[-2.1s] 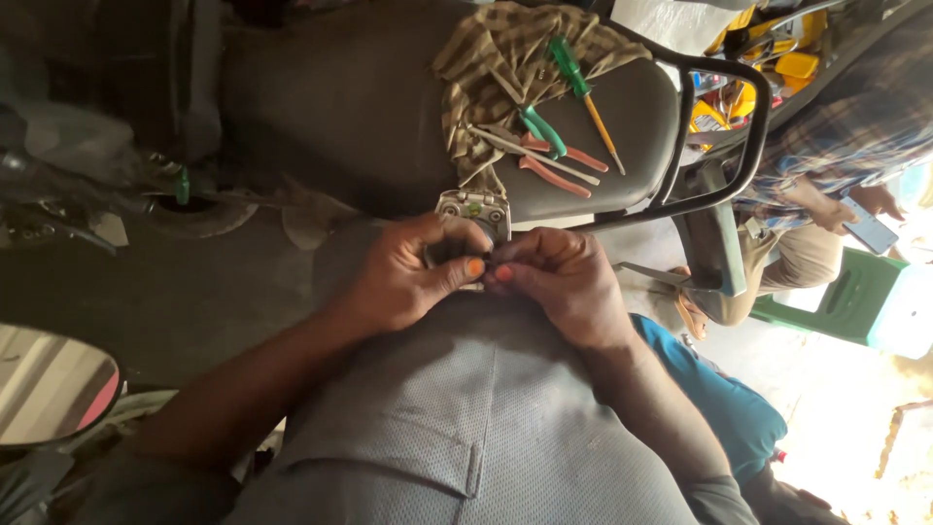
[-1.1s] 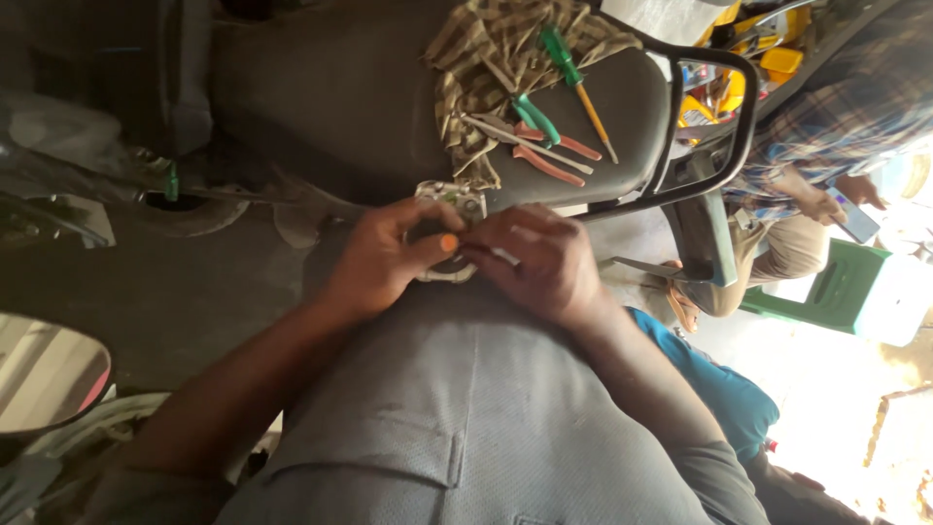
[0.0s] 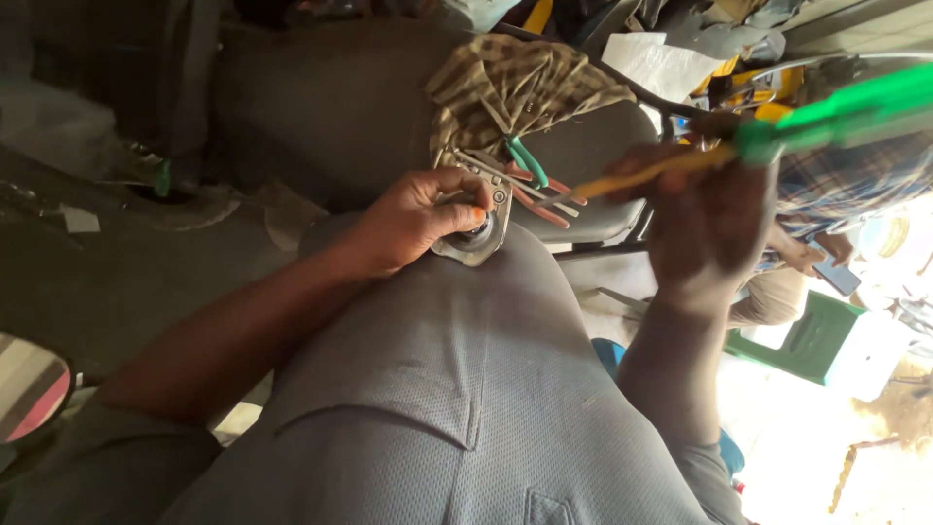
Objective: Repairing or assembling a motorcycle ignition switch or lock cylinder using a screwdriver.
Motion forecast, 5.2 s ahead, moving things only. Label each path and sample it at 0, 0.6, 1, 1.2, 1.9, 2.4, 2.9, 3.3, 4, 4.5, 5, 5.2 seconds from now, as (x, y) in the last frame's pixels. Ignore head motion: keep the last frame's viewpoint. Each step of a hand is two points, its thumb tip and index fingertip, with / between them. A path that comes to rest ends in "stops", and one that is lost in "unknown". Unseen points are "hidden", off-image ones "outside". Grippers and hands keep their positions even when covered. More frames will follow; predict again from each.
silver and black metal lock assembly: (472, 217) (466, 216) (467, 214) (468, 215) (466, 205) (468, 205) (467, 205) (471, 205) (468, 210) (468, 209) (481, 187) (493, 144)
green-handled screwdriver with yellow shaft: (744, 146) (621, 173) (616, 183) (610, 188) (597, 187) (599, 172) (596, 174) (585, 188) (581, 174) (651, 209) (556, 208) (585, 156)
left hand: (479, 216)/(486, 215) (476, 211)/(483, 210) (476, 208)/(481, 207) (478, 208)/(483, 208) (479, 202)/(486, 200) (480, 204)/(488, 202) (483, 206)/(489, 203) (485, 201)/(492, 203) (483, 213)/(487, 210) (482, 206)/(490, 205) (470, 128)/(505, 139) (475, 79)/(510, 105)
right hand: (667, 161)/(698, 114) (577, 193)/(592, 166) (574, 199)/(594, 172) (571, 200)/(592, 175) (535, 204)/(580, 160) (537, 198)/(563, 150) (540, 205)/(548, 161) (514, 214)/(549, 171) (573, 235)/(613, 122) (804, 204)/(695, 157) (529, 197)/(532, 161) (561, 167)/(567, 143)

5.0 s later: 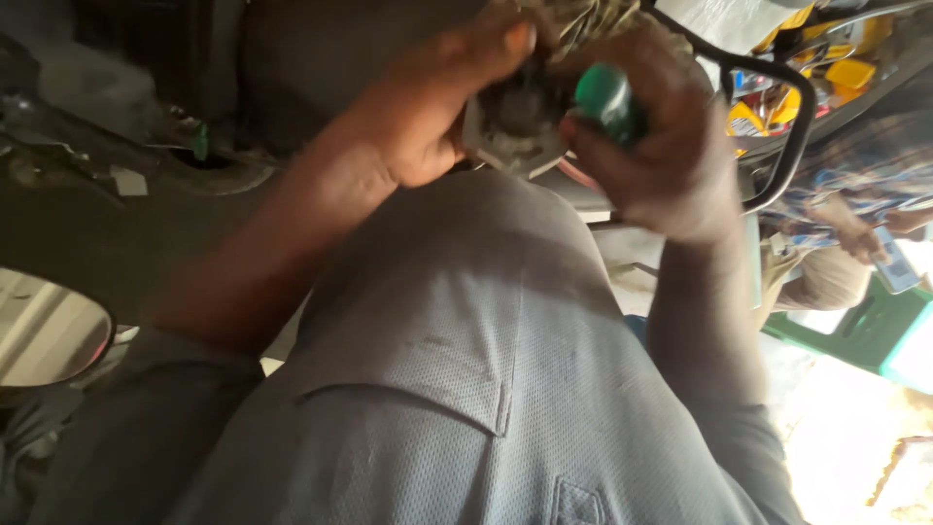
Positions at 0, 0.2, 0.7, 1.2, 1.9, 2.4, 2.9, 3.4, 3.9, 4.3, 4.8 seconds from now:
silver and black metal lock assembly: (518, 109) (532, 62) (569, 29) (536, 89) (533, 131) (509, 162) (495, 174) (493, 177) stops
green-handled screwdriver with yellow shaft: (608, 111) (644, 43) (647, 71) (650, 97) (614, 162) (572, 169) (762, 133) (661, 124) (651, 133) (598, 125) (602, 150)
left hand: (510, 36)/(546, 56) outside/(550, 24) outside (528, 64)/(544, 49) (543, 155)/(535, 52) (518, 168)/(530, 147) (507, 174)/(515, 169) (506, 177)/(514, 174) stops
right hand: (569, 123)/(575, 78) (608, 83)/(617, 49) (620, 61)/(634, 36) (589, 93)/(595, 39) (556, 172)/(554, 137) (528, 189)/(533, 153) outside/(844, 92) (906, 85)/(732, 74) (865, 99)/(719, 77) (579, 153)/(590, 101) (566, 177)/(575, 147)

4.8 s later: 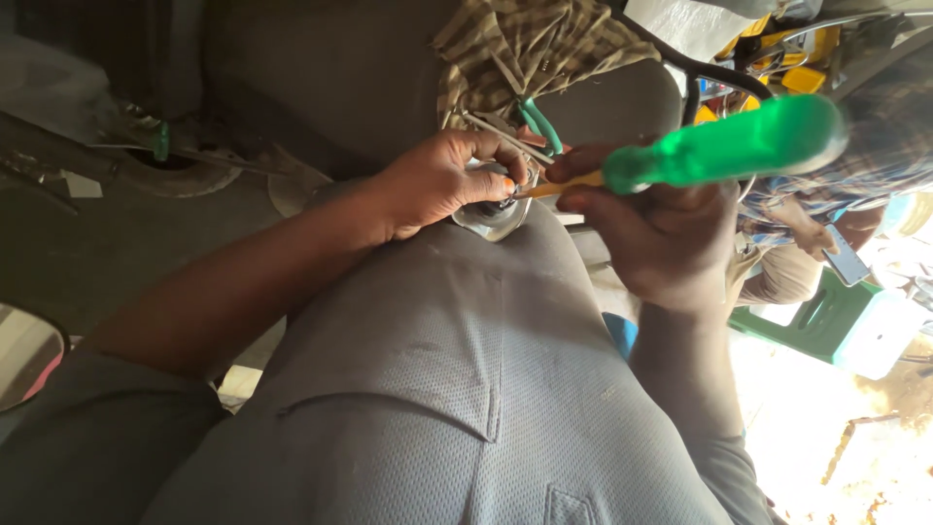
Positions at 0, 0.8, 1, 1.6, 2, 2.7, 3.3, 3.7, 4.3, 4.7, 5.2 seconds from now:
green-handled screwdriver with yellow shaft: (615, 174) (648, 164) (663, 187) (653, 176) (633, 165) (641, 153) (644, 155) (633, 149) (647, 170) (652, 152) (651, 147)
right hand: (577, 198)/(589, 169) (791, 212)/(746, 72) (918, 176)/(711, 183) (874, 158)/(827, 82) (775, 141)/(794, 66) (789, 89)/(772, 30) (786, 76)/(810, 34) (797, 78)/(800, 40) (867, 110)/(781, 98) (810, 80)/(801, 15) (769, 60)/(802, 20)

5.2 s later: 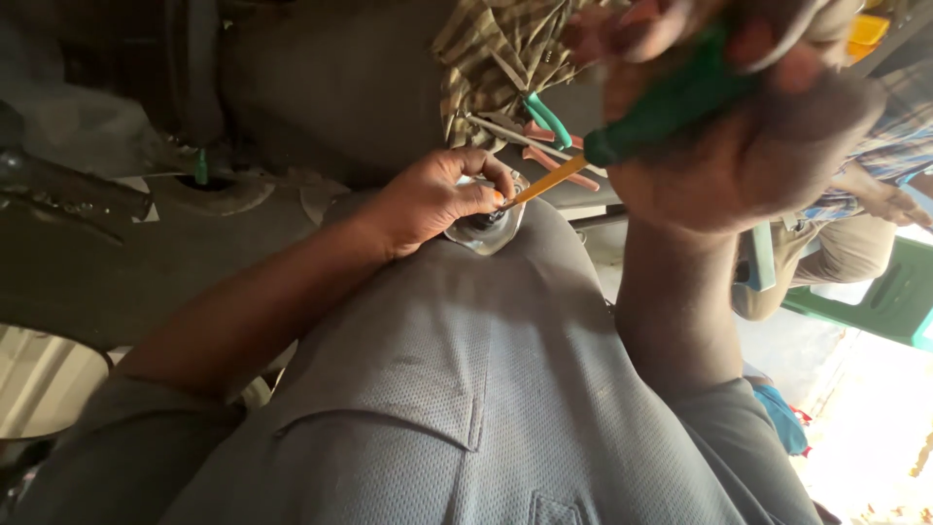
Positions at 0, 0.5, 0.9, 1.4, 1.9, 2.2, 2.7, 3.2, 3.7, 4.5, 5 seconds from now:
silver and black metal lock assembly: (485, 210) (486, 206) (488, 206) (492, 205) (492, 203) (488, 209) (493, 193) (464, 151) (459, 163) (462, 157) (469, 151)
green-handled screwdriver with yellow shaft: (596, 152) (585, 139) (604, 151) (596, 152) (600, 159) (597, 155) (622, 152) (628, 74) (582, 67) (599, 134) (537, 180)
left hand: (499, 202)/(506, 197) (499, 201)/(507, 194) (499, 200)/(507, 197) (501, 194)/(508, 192) (500, 192)/(508, 191) (497, 196)/(507, 193) (500, 196)/(509, 191) (463, 162)/(472, 142) (477, 192)/(468, 132) (489, 204)/(484, 153) (494, 205)/(494, 140)
right hand: (695, 57)/(739, 5) (712, 74)/(686, 28) (682, 82)/(749, 2) (733, 72)/(731, 13) (716, 98)/(756, 30) (735, 78)/(693, 20) (793, 128)/(734, 20) (601, 80)/(617, 73) (557, 68)/(578, 68) (550, 145)/(556, 134) (503, 186)/(508, 163)

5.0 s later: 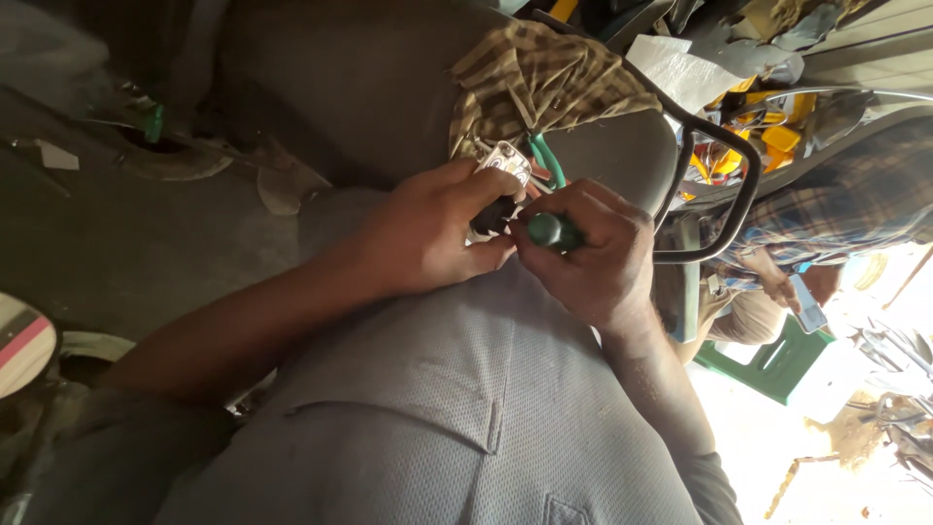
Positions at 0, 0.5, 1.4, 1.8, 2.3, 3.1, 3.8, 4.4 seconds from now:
silver and black metal lock assembly: (494, 195) (495, 194) (489, 208) (493, 213) (493, 215) (498, 214) (499, 217) (505, 222)
green-handled screwdriver with yellow shaft: (555, 233) (551, 229) (650, 236) (698, 217) (693, 203) (689, 204) (682, 240) (688, 225)
left hand: (509, 249)/(521, 191) (505, 256)/(516, 194) (507, 250)/(514, 208) (512, 250)/(527, 212) (515, 254)/(536, 211) (517, 250)/(537, 215) (516, 249)/(536, 217) (519, 256)/(538, 225)
right hand: (521, 233)/(531, 213) (516, 237)/(533, 205) (680, 243)/(681, 188) (863, 223)/(805, 206) (863, 220)/(738, 212) (643, 224)/(647, 198) (623, 237)/(646, 217) (603, 226)/(640, 210)

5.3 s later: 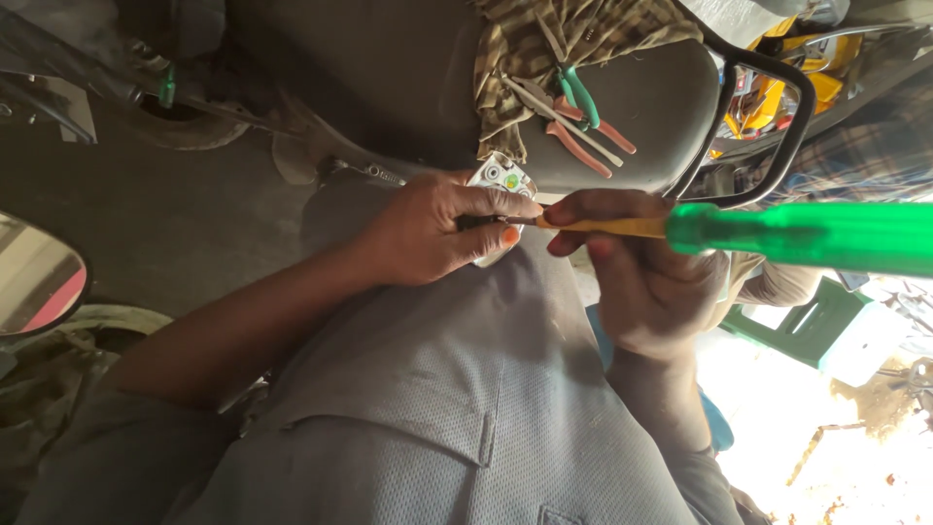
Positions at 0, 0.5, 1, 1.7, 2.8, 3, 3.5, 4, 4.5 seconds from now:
silver and black metal lock assembly: (496, 209) (496, 208) (487, 201) (487, 202) (487, 201) (487, 197) (490, 201) (502, 212) (492, 174)
green-handled screwdriver with yellow shaft: (676, 229) (663, 262) (751, 265) (696, 261) (684, 228) (688, 231) (678, 258) (664, 295) (642, 317)
left hand: (514, 235)/(537, 209) (510, 252)/(535, 213) (509, 241)/(525, 204) (508, 242)/(526, 206) (511, 239)/(525, 203) (513, 239)/(528, 197) (513, 243)/(530, 165) (516, 252)/(485, 118) (461, 170)/(494, 138)
right hand: (590, 230)/(604, 208) (593, 238)/(576, 226) (674, 261)/(678, 237) (613, 246)/(609, 214) (567, 224)/(604, 208) (587, 234)/(589, 203) (576, 246)/(586, 221) (578, 267)/(587, 244) (599, 275)/(594, 259)

